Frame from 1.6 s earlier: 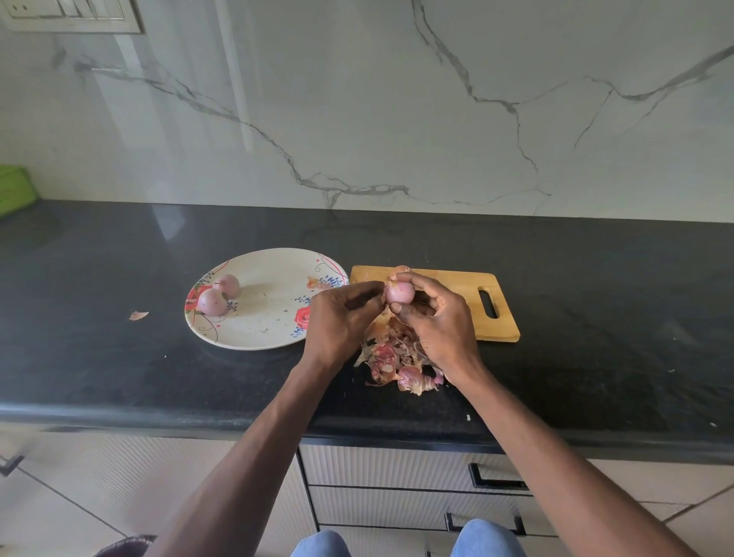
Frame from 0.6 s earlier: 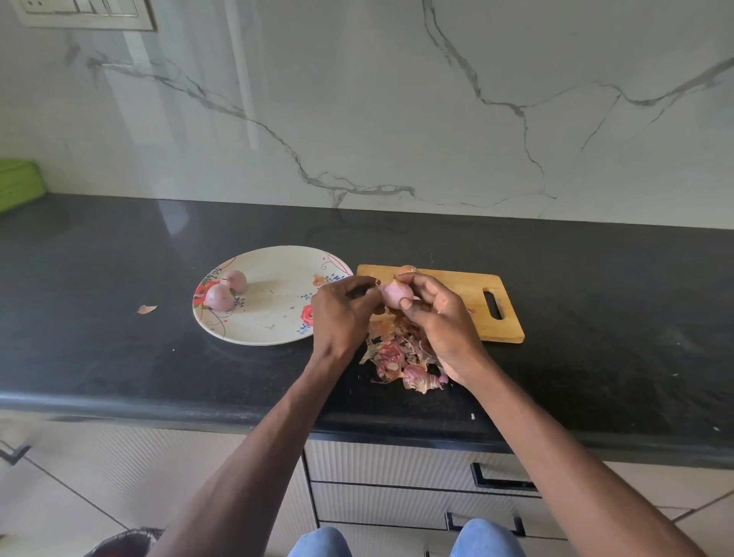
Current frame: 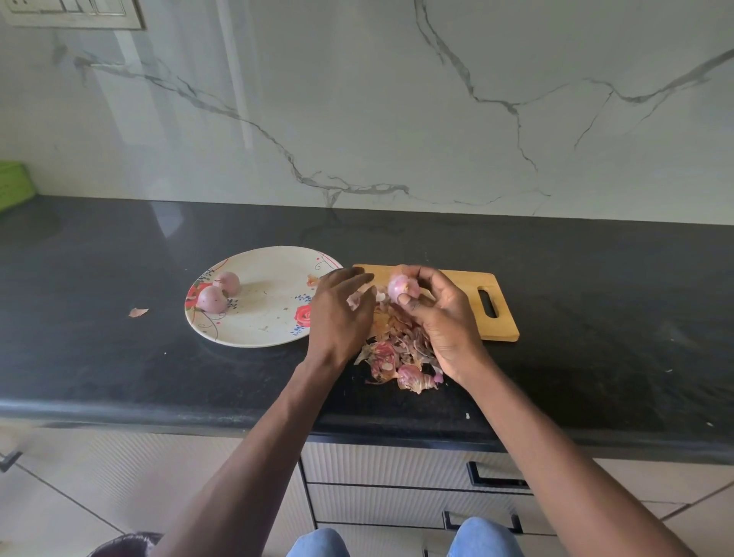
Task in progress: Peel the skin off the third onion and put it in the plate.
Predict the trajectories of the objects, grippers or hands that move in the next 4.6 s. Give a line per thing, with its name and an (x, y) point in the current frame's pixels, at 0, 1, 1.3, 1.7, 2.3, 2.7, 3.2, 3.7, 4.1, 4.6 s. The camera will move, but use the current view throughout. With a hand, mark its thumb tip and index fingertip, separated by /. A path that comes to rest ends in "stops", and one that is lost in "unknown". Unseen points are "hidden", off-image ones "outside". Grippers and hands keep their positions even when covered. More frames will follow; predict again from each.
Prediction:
left hand: (366, 289)/(368, 275) (354, 280)/(359, 271) (392, 284)/(390, 279) (378, 287)/(379, 284) (371, 288)/(372, 290) (351, 286)/(357, 290) (345, 295)/(350, 277) (347, 299)/(347, 271) (387, 290)/(385, 278) (383, 290)/(383, 279)
right hand: (396, 301)/(401, 274) (392, 300)/(399, 277) (391, 295)/(402, 276) (385, 299)/(398, 277) (383, 298)/(392, 281) (389, 298)/(395, 277) (411, 289)/(398, 273) (415, 286)/(400, 276) (415, 285)/(402, 277) (407, 288)/(400, 276)

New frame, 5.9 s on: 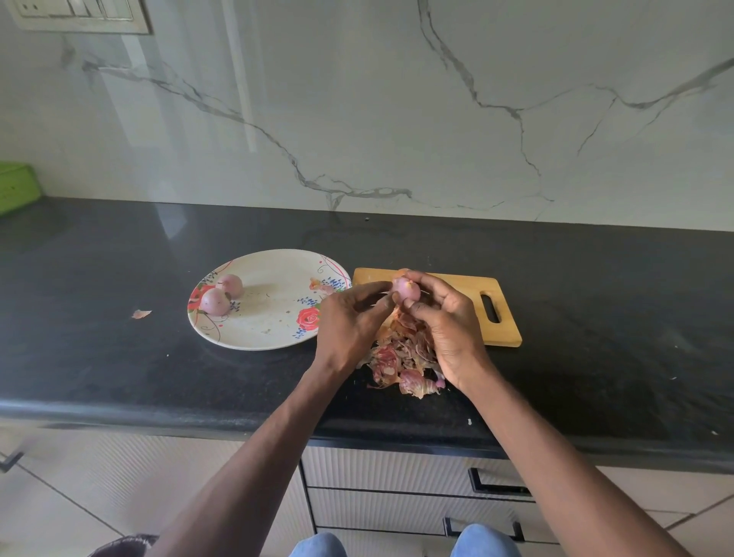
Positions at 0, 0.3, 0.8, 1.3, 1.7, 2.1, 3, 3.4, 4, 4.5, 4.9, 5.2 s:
left hand: (395, 295)/(392, 282) (388, 297)/(391, 283) (381, 299)/(385, 289) (371, 297)/(374, 282) (361, 293)/(367, 274) (389, 299)/(395, 286) (368, 296)/(376, 290) (347, 298)/(359, 279) (390, 295)/(387, 285) (388, 299)/(391, 305) (366, 284)/(364, 259) (395, 290)/(402, 281)

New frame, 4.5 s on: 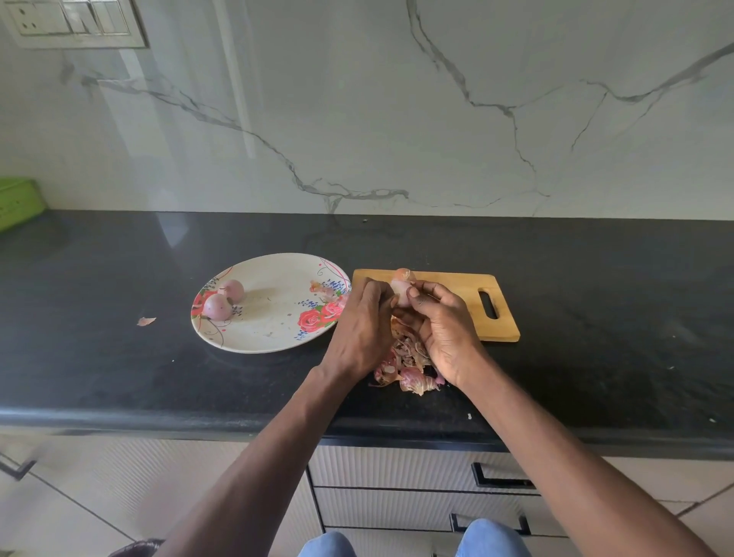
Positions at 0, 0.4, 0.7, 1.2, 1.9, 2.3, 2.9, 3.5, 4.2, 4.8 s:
small pink onion: (400, 292) (408, 289) (397, 290) (388, 289) (393, 289) (383, 284) (396, 293) (387, 289) (400, 302) (401, 301)
left hand: (386, 299)/(389, 304) (364, 284)/(361, 260) (393, 289)/(399, 281) (390, 285)/(397, 295) (399, 287)/(400, 286) (391, 286)/(385, 277) (398, 300)/(384, 275) (393, 292)/(383, 276) (404, 313)/(395, 292) (380, 289)/(374, 308)
right hand: (406, 292)/(403, 287) (407, 300)/(413, 271) (393, 303)/(403, 276) (399, 297)/(400, 299) (408, 293)/(409, 318) (409, 292)/(406, 288) (409, 289)/(405, 313) (401, 293)/(391, 301) (394, 294)/(392, 283) (388, 306)/(390, 279)

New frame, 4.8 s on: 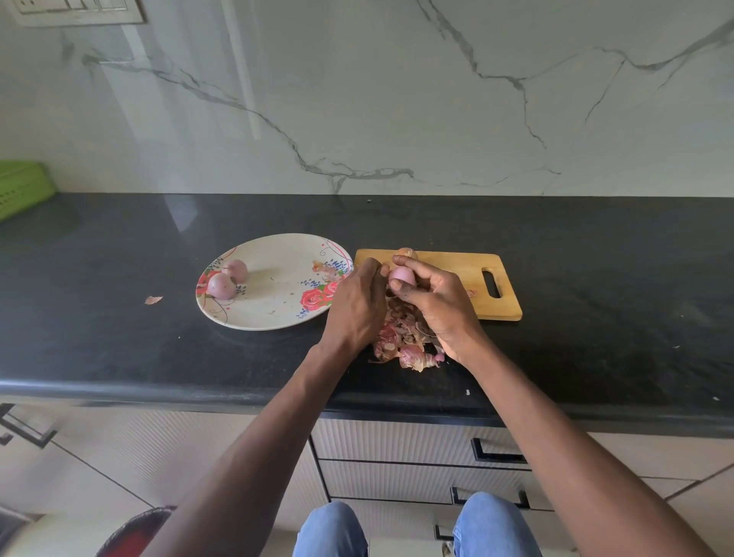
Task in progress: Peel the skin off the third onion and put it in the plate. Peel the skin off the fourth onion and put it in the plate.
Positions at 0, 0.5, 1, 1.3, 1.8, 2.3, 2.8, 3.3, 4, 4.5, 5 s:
small pink onion: (401, 279) (394, 280) (410, 271) (409, 270) (316, 259) (257, 264) (263, 268) stops
small brown-skinned onion: (405, 256) (405, 256) (405, 256) (405, 256) (405, 256) (405, 256) (405, 256) (405, 256) (410, 227) (405, 226) (405, 231)
left hand: (381, 268)/(375, 287) (374, 263)/(375, 287) (367, 267)/(370, 248) (368, 265)/(366, 248) (226, 279)/(223, 257) (197, 283)/(195, 258) (237, 274)/(240, 257) (376, 241)/(388, 230) (406, 231)/(406, 218) (394, 218)/(410, 225) (397, 221)/(413, 228)
right hand: (389, 284)/(391, 258) (395, 277)/(381, 272) (413, 271)/(399, 255) (407, 280)/(403, 257) (309, 275)/(316, 242) (261, 267)/(257, 254) (288, 272)/(290, 270) (420, 252)/(416, 232) (408, 244)/(416, 221) (411, 233)/(414, 216) (415, 226)/(415, 227)

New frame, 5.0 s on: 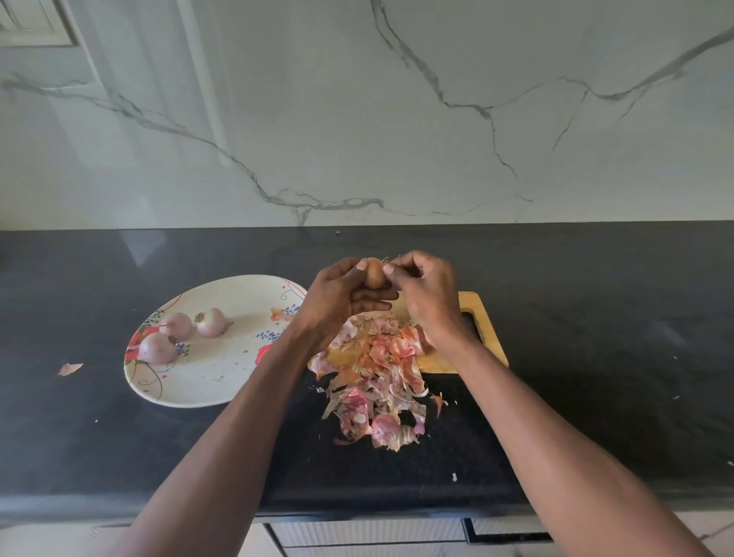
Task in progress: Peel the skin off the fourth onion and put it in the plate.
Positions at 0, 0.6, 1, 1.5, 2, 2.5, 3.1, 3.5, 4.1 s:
small brown-skinned onion: (374, 273) (373, 274) (374, 275) (357, 261) (367, 265) (371, 272) (354, 267) (367, 264) (371, 269)
left hand: (364, 264)/(383, 270) (365, 264)/(383, 273) (365, 265)/(379, 278) (345, 249)/(365, 262) (357, 255)/(374, 267) (364, 271)/(373, 269) (342, 266)/(354, 255) (359, 262)/(368, 259) (359, 264)/(366, 261)
right hand: (385, 268)/(385, 269) (382, 260)/(394, 283) (385, 267)/(393, 280) (384, 291)/(384, 290) (374, 269)/(378, 255) (386, 269)/(383, 263) (379, 276)/(379, 259) (380, 270)/(383, 256) (367, 282)/(375, 255)

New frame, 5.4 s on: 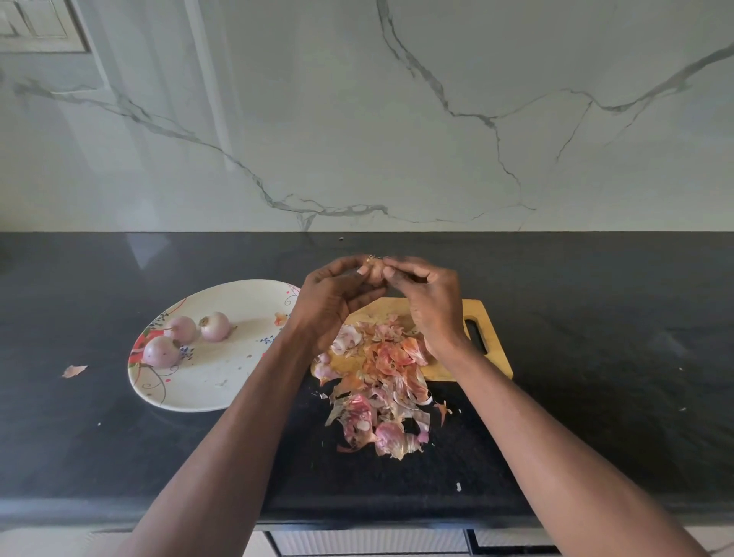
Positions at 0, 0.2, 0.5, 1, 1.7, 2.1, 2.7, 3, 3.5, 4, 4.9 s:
right hand: (385, 277)/(387, 259) (392, 271)/(390, 260) (384, 274)/(387, 260) (400, 269)/(399, 264) (403, 267)/(408, 259) (403, 276)/(409, 268) (409, 277)/(412, 269) (406, 267)/(403, 270) (383, 279)/(383, 271) (388, 283)/(385, 274) (380, 278)/(384, 264)

